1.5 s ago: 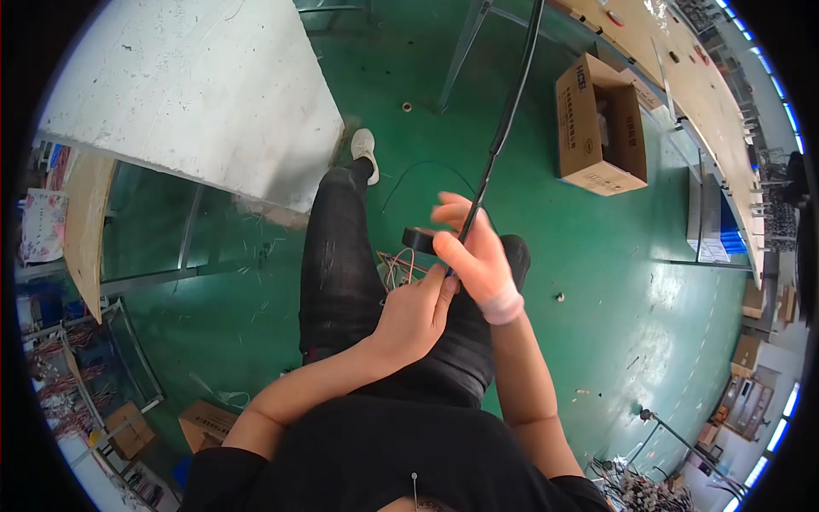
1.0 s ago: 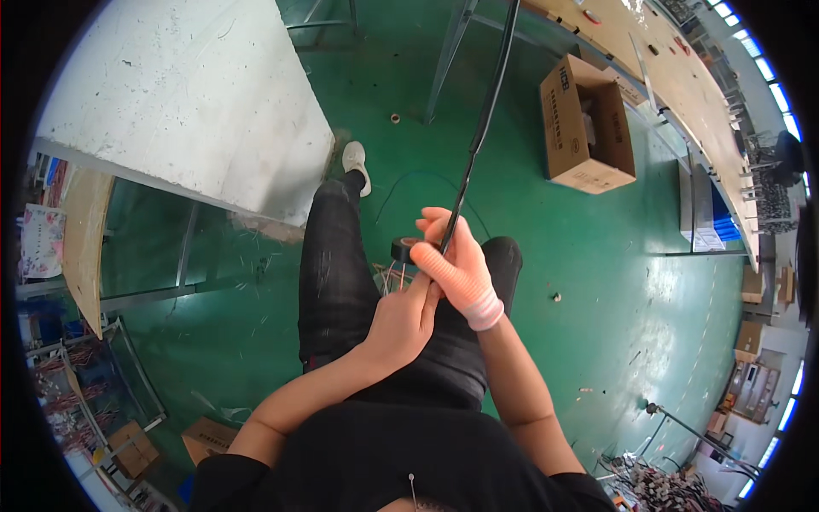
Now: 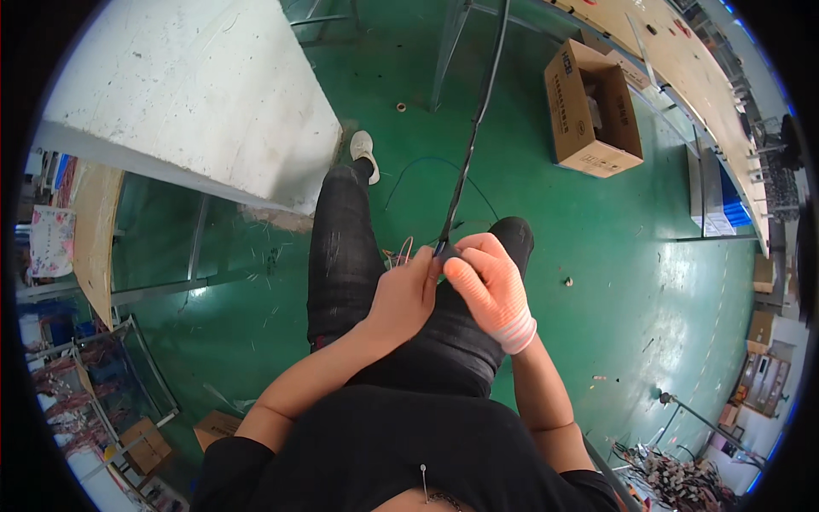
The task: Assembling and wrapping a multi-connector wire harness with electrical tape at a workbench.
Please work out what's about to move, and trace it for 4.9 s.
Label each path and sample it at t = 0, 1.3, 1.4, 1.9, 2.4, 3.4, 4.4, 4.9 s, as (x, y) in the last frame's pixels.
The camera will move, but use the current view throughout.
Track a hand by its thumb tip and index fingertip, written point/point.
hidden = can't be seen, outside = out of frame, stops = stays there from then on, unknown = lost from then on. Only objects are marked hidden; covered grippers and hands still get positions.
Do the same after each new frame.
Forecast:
black-wrapped multicolor wire harness: (454, 205) (465, 190) (465, 199) (466, 202) (464, 205) (464, 204) (464, 194) (453, 200)
black electrical tape roll: (448, 257) (425, 238) (428, 238) (429, 239) (426, 243) (428, 236) (422, 244) (438, 243)
steel ruler: hidden (535, 196) (531, 222) (477, 239) (473, 243) (473, 240) hidden hidden
left hand: (438, 264)/(431, 265) (438, 253)/(456, 275) (443, 252)/(460, 272) (451, 255)/(465, 269) (447, 256)/(458, 276) (451, 257)/(455, 275) (427, 259)/(446, 295) (434, 258)/(437, 265)
right hand: (448, 272)/(445, 264) (523, 279)/(488, 287) (497, 300)/(480, 310) (453, 319)/(446, 314) (447, 322)/(438, 317) (444, 313)/(435, 308) (446, 280)/(388, 242) (473, 243)/(453, 244)

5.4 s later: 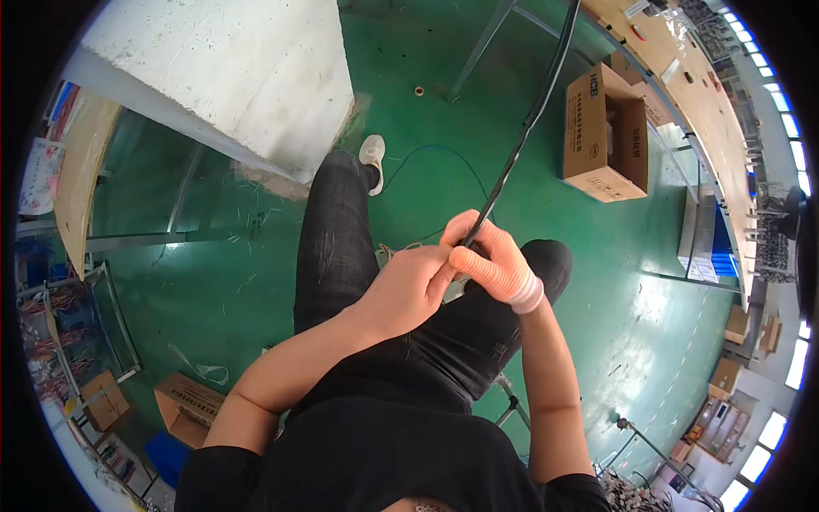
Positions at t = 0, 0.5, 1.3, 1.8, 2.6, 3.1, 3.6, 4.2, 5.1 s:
black-wrapped multicolor wire harness: (494, 196) (497, 203) (484, 229) (487, 230) (503, 233) (478, 228) (478, 233) (481, 224) (484, 224)
black electrical tape roll: (475, 251) (474, 267) (473, 296) (479, 298) (491, 303) (477, 319) (465, 334) (460, 333) (454, 331)
left hand: (460, 265)/(457, 273) (456, 282)/(457, 283) (405, 285)/(392, 286) (412, 332)/(404, 341) (425, 309)/(428, 286) (409, 331)/(404, 321) (390, 335)/(381, 327) (402, 340)/(387, 322) (372, 294)/(373, 267)
right hand: (450, 252)/(448, 249) (481, 235)/(464, 239) (461, 263)/(444, 283) (468, 253)/(448, 278) (496, 262)/(463, 287) (441, 313)/(432, 307) (449, 315)/(437, 314) (429, 303)/(418, 307) (447, 304)/(432, 317)

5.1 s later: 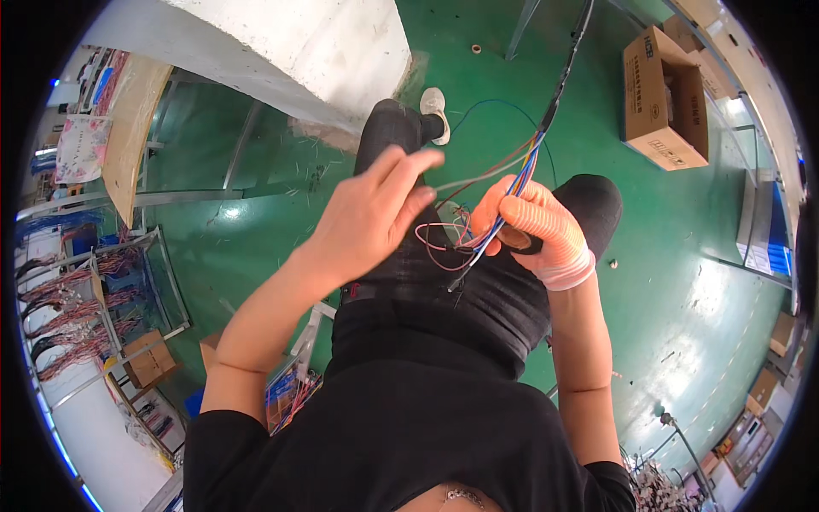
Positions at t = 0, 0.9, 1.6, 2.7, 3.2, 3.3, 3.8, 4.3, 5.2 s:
black-wrapped multicolor wire harness: (546, 122) (487, 106) (511, 118) (490, 111) (489, 109) (490, 108) (489, 111) (472, 103) (479, 98)
black electrical tape roll: (518, 237) (522, 231) (483, 234) hidden hidden hidden hidden (437, 241) (432, 220)
left hand: (430, 200)/(432, 169) (404, 259)/(390, 288) (426, 259)/(432, 287) (424, 255)/(407, 302) (414, 235)/(437, 252) (417, 231)/(437, 249) (420, 240)/(427, 253) (409, 221)/(415, 236) (405, 213)/(417, 245)
right hand: (511, 200)/(495, 223) (506, 217)/(509, 205) (466, 186)/(458, 200) (441, 216)/(421, 219) (435, 211)/(427, 231) (435, 211)/(428, 230) (430, 212)/(423, 225) (456, 206)/(405, 220) (417, 183)/(416, 197)

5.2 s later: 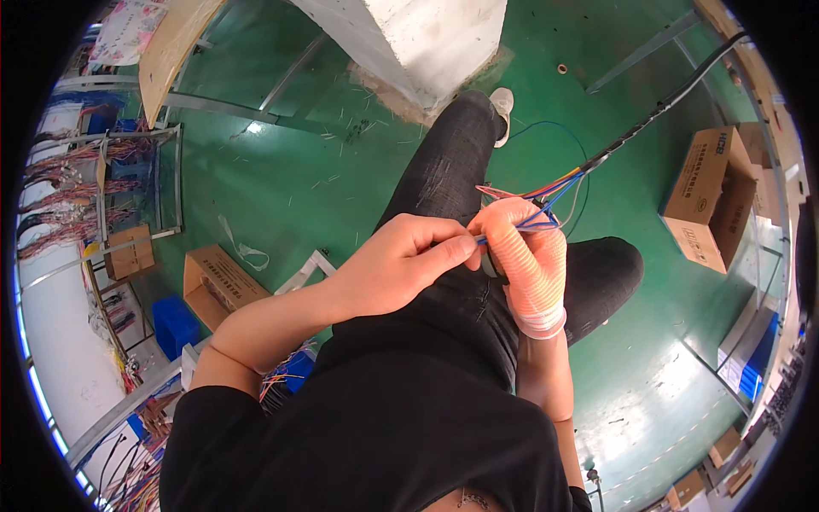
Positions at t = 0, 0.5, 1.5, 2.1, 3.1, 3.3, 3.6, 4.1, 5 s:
black-wrapped multicolor wire harness: (590, 165) (591, 163) (578, 167) (584, 174) (571, 170) (565, 176) (580, 173) (579, 181) (586, 199)
black electrical tape roll: (495, 262) (498, 264) (498, 264) (499, 259) (502, 192) (503, 179) (507, 176) (516, 219) (526, 213)
left hand: (471, 243)/(466, 274) (471, 251)/(475, 269) (470, 250)/(461, 240) (475, 245)/(470, 252) (471, 240)/(479, 231) (479, 239)/(484, 238) (503, 223)/(494, 226) (513, 242)/(504, 242) (537, 253)/(517, 271)
right hand: (497, 220)/(488, 231) (500, 219)/(489, 229) (485, 263)/(506, 252) (477, 257)/(502, 241) (499, 200)/(533, 185) (484, 249)/(522, 219) (487, 220)/(505, 210) (486, 220)/(517, 198) (499, 245)/(534, 212)

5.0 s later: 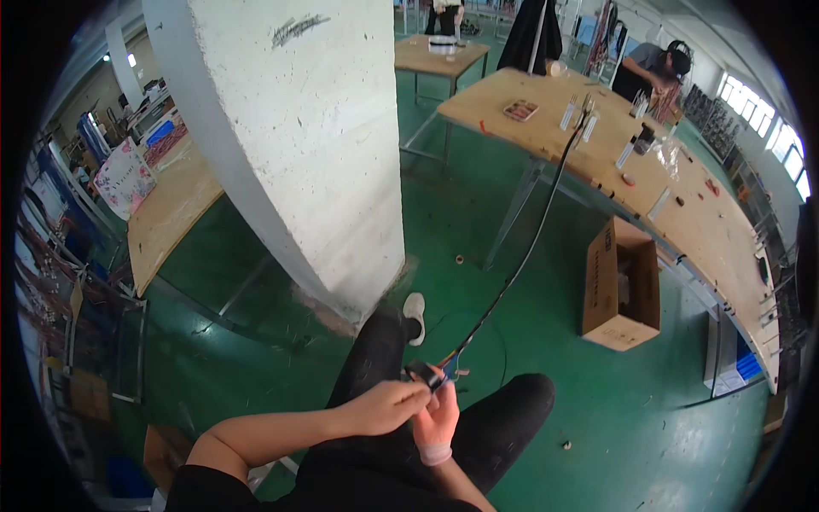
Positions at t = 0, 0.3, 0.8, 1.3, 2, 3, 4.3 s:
black-wrapped multicolor wire harness: (459, 348) (459, 332) (454, 346) (456, 336) (459, 341) (453, 334) (436, 323)
black electrical tape roll: (424, 374) (438, 383) (448, 400) (427, 389) hidden hidden (426, 381)
left hand: (428, 393)/(423, 411) (392, 329)/(414, 394) (396, 349)/(413, 386) (415, 403)/(419, 397) (416, 400)/(414, 414) (387, 429)/(385, 400) (370, 404)/(377, 395)
right hand: (410, 400)/(430, 372) (423, 391)/(439, 381) (435, 402)/(448, 393) (411, 394)/(430, 375) (418, 386)/(403, 377) (400, 407)/(398, 414) (407, 372)/(410, 367)

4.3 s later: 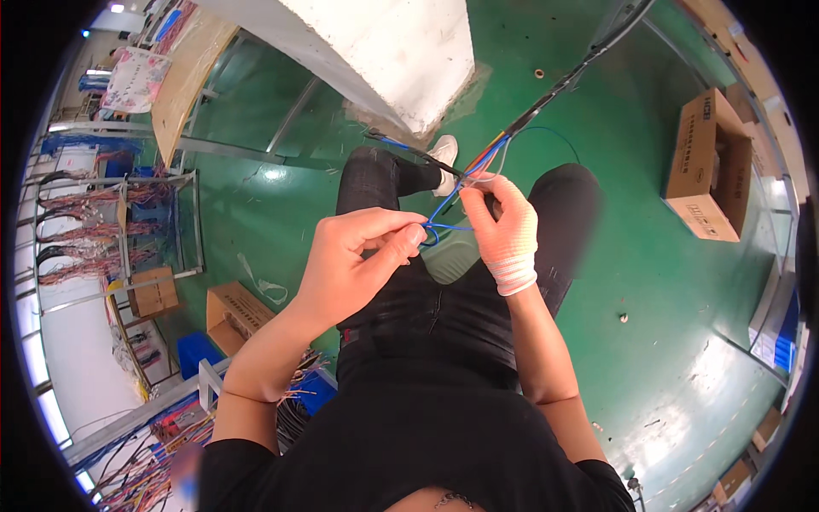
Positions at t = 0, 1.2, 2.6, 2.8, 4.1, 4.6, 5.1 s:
black-wrapped multicolor wire harness: (513, 129) (528, 130) (528, 135) (533, 119) (518, 128) (515, 124) (513, 123)
black electrical tape roll: (494, 209) (487, 279) (490, 298) (482, 294) (439, 275) (437, 267) (454, 250)
left hand: (412, 232)/(424, 220) (437, 265)/(433, 257) (440, 226)/(417, 248) (429, 234)/(404, 250) (420, 250)/(424, 259) (420, 260)/(427, 258) (407, 249)/(411, 265)
right hand: (470, 194)/(474, 188) (489, 234)/(477, 255) (495, 263)/(479, 279) (529, 264)/(522, 254) (434, 237)/(418, 230) (425, 232)/(413, 234) (463, 214)/(435, 205)

